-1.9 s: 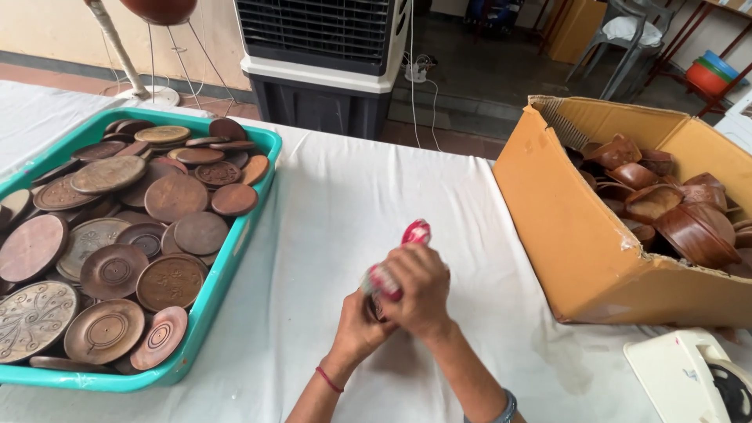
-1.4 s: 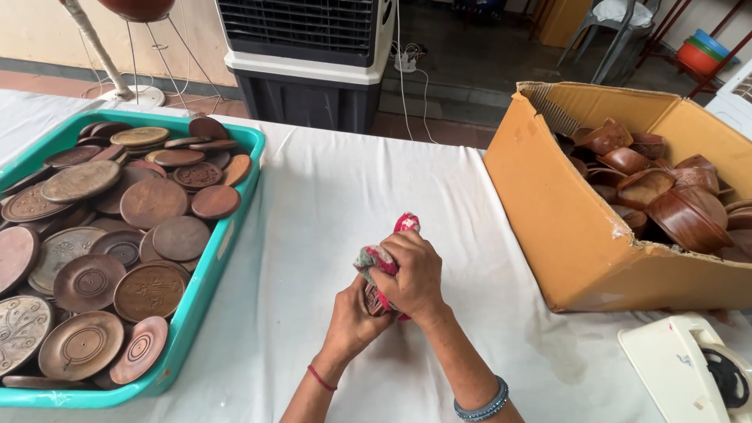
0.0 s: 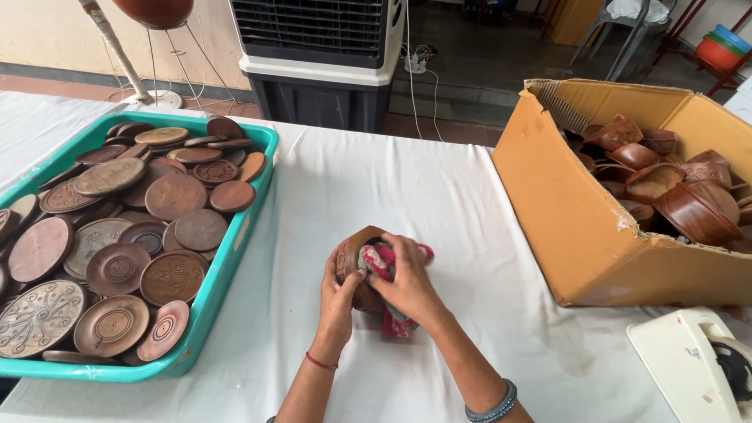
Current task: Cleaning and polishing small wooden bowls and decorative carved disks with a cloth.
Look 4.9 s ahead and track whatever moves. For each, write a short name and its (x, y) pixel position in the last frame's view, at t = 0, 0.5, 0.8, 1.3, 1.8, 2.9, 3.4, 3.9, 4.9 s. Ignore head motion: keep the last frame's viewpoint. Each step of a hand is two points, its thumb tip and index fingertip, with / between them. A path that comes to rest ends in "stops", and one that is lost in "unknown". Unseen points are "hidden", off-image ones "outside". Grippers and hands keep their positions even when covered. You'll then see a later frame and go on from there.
octagonal wooden bowl: (365, 268) (368, 270) (364, 267) (371, 265) (381, 272) (388, 259) (389, 262) (390, 269) (394, 266)
red and grey patterned cloth: (388, 270) (392, 294) (383, 267) (382, 265) (386, 279) (375, 293) (377, 300) (383, 311) (392, 311)
left hand: (362, 272)/(345, 245) (360, 268)/(344, 245) (359, 269)/(342, 245) (365, 273)/(349, 242) (363, 264)/(352, 243) (368, 268)/(368, 248) (368, 267)/(370, 251) stops
right hand: (373, 278)/(387, 237) (387, 277)/(409, 263) (382, 271)/(397, 248) (381, 281)/(377, 243) (374, 332)/(369, 293) (360, 296)/(373, 263) (365, 311)/(375, 271) (385, 303)/(382, 271) (375, 302)/(380, 268)

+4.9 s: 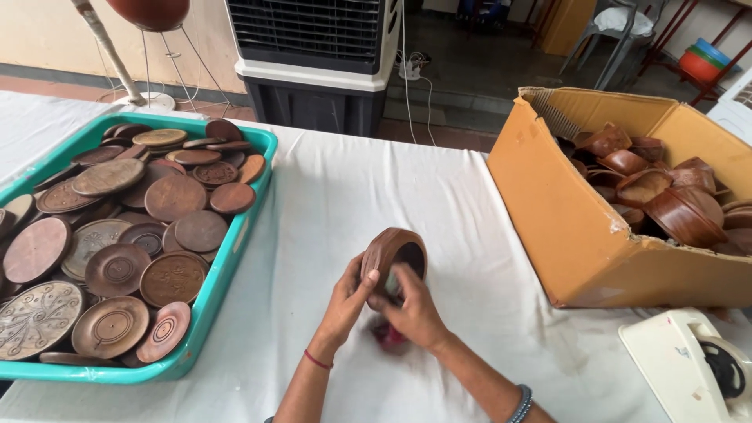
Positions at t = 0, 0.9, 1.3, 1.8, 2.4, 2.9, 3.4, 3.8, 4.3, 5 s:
octagonal wooden bowl: (394, 263) (385, 266) (387, 264) (391, 267) (388, 271) (380, 281) (387, 272) (385, 288) (386, 281) (392, 287)
red and grey patterned cloth: (391, 308) (386, 299) (391, 288) (393, 314) (395, 306) (385, 265) (413, 277) (391, 266) (419, 258) (424, 263)
left hand: (376, 271)/(372, 251) (377, 272)/(367, 251) (380, 274)/(369, 250) (378, 271)/(367, 250) (374, 268)/(367, 254) (377, 278)/(367, 253) (382, 277)/(369, 254) (390, 286)/(372, 257) (389, 284)/(372, 257) (395, 287)/(377, 257)
right hand: (374, 299)/(380, 266) (396, 292)/(388, 262) (397, 282)/(404, 249) (389, 318)/(379, 285) (402, 298)/(385, 282) (375, 264)/(378, 244) (410, 278)/(424, 253) (391, 256)/(396, 241) (414, 263)/(422, 246) (414, 265)/(421, 249)

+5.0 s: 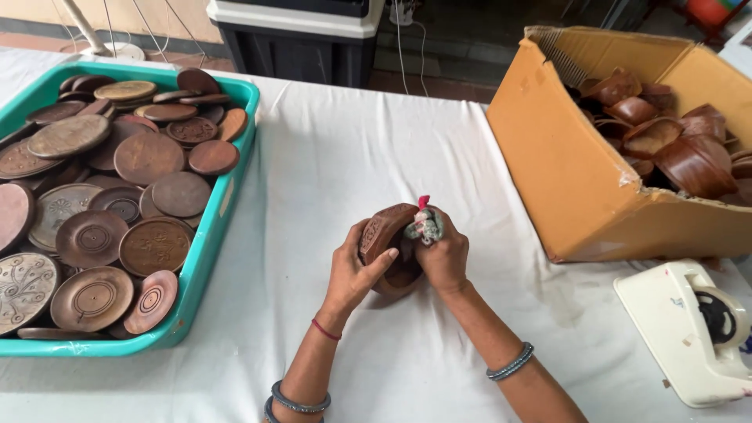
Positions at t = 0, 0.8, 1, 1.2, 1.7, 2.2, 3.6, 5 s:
octagonal wooden bowl: (391, 249) (393, 246) (392, 246) (394, 244) (384, 245) (380, 230) (408, 263) (368, 249)
red and grey patterned cloth: (424, 224) (429, 233) (425, 241) (401, 261) (417, 259) (430, 245) (445, 211) (403, 324)
left hand: (395, 249)/(375, 220) (396, 244)/(371, 220) (392, 239)/(370, 222) (393, 242)/(372, 222) (381, 237)/(366, 221) (342, 225)/(339, 212) (377, 243)/(383, 227) (343, 235)/(339, 212)
right hand: (414, 227)/(421, 210) (419, 243)/(436, 215) (417, 246)/(433, 222) (415, 257)/(411, 245) (425, 249)/(418, 243) (413, 243)/(424, 215) (431, 190)/(427, 181) (408, 282)/(388, 287)

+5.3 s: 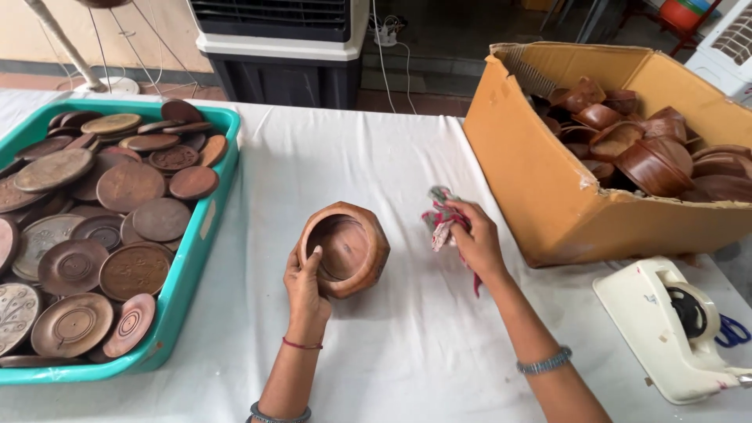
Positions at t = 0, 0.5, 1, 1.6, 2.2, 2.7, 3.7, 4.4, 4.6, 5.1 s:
octagonal wooden bowl: (343, 249) (354, 253) (388, 265) (386, 273) (403, 271) stops
red and grey patterned cloth: (447, 221) (447, 292) (597, 367) (509, 264) (526, 289) (504, 281) (504, 281) (504, 281) (504, 281) (488, 279)
grey-brown carved wooden disk: (54, 170) (54, 170) (54, 170) (54, 170) (54, 170) (54, 170) (54, 170) (66, 163) (59, 136) (322, 272)
left hand: (319, 247)/(310, 234) (333, 246)/(315, 233) (372, 249)/(353, 237) (388, 272)/(365, 236) (366, 269)/(354, 248) (163, 240)/(145, 227) (161, 189)/(130, 165) (75, 165)/(71, 166) (65, 157)/(69, 159) (295, 264)/(305, 261)
right hand: (454, 222)/(447, 206) (461, 297)/(444, 305) (607, 384)/(589, 379) (510, 303)/(510, 274) (564, 293)/(567, 293) (503, 297)/(512, 265) (495, 289)/(495, 281) (495, 294)/(506, 263) (494, 295)/(507, 259) (482, 287)/(490, 264)

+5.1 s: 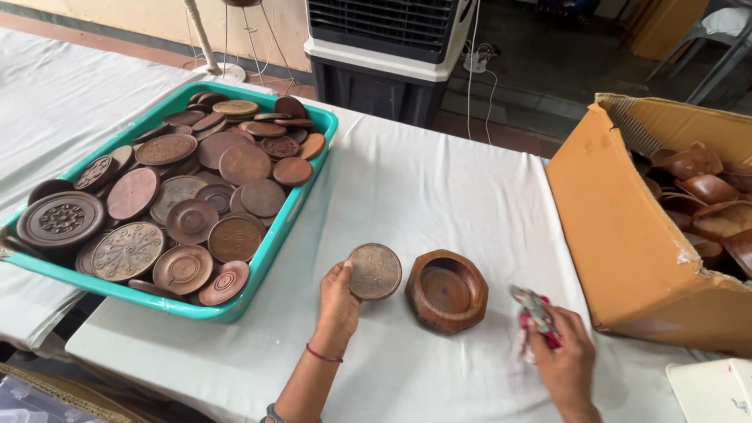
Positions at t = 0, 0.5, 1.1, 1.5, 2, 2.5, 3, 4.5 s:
red and grey patterned cloth: (536, 318) (325, 263) (324, 277) (361, 251) (349, 260) (346, 263) (332, 284) (373, 273)
grey-brown carved wooden disk: (372, 271) (316, 267) (331, 257) (345, 275) (339, 275) (337, 276) hidden (346, 259)
left hand: (348, 259)/(358, 258) (295, 249)/(331, 232) (300, 244)/(331, 227) (323, 249)/(345, 240) (320, 250)/(352, 248) (321, 251)/(348, 244) (325, 250)/(358, 240) (322, 253)/(336, 253)
right hand: (529, 324)/(542, 303) (325, 283)/(329, 243) (322, 284)/(322, 250) (355, 256)/(361, 230) (345, 259)/(348, 235) (334, 265)/(344, 233) (335, 274)/(335, 250) (362, 270)/(364, 267)

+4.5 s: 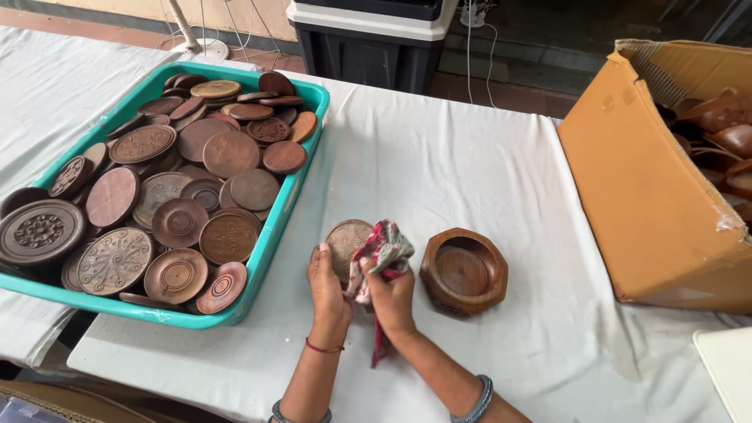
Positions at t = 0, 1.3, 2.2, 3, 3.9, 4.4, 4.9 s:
red and grey patterned cloth: (381, 261) (357, 339) (374, 326) (377, 327) (395, 269) (368, 268) (369, 291)
grey-brown carved wooden disk: (351, 249) (467, 270) stops
reddish-brown carved wooden disk: (143, 143) (143, 143) (143, 143) (149, 137) (368, 258) (358, 272) (355, 258)
left hand: (325, 244)/(340, 243) (452, 252)/(450, 244) (142, 164)/(136, 160) (176, 151)/(114, 129) (357, 248)/(362, 241) (349, 242)/(379, 230) (330, 235)/(363, 220)
right hand: (369, 260)/(371, 256) (379, 370)/(389, 360) (381, 337)/(374, 311) (374, 336)/(370, 309) (385, 276)/(397, 240) (368, 266)/(367, 233) (368, 286)/(359, 255)

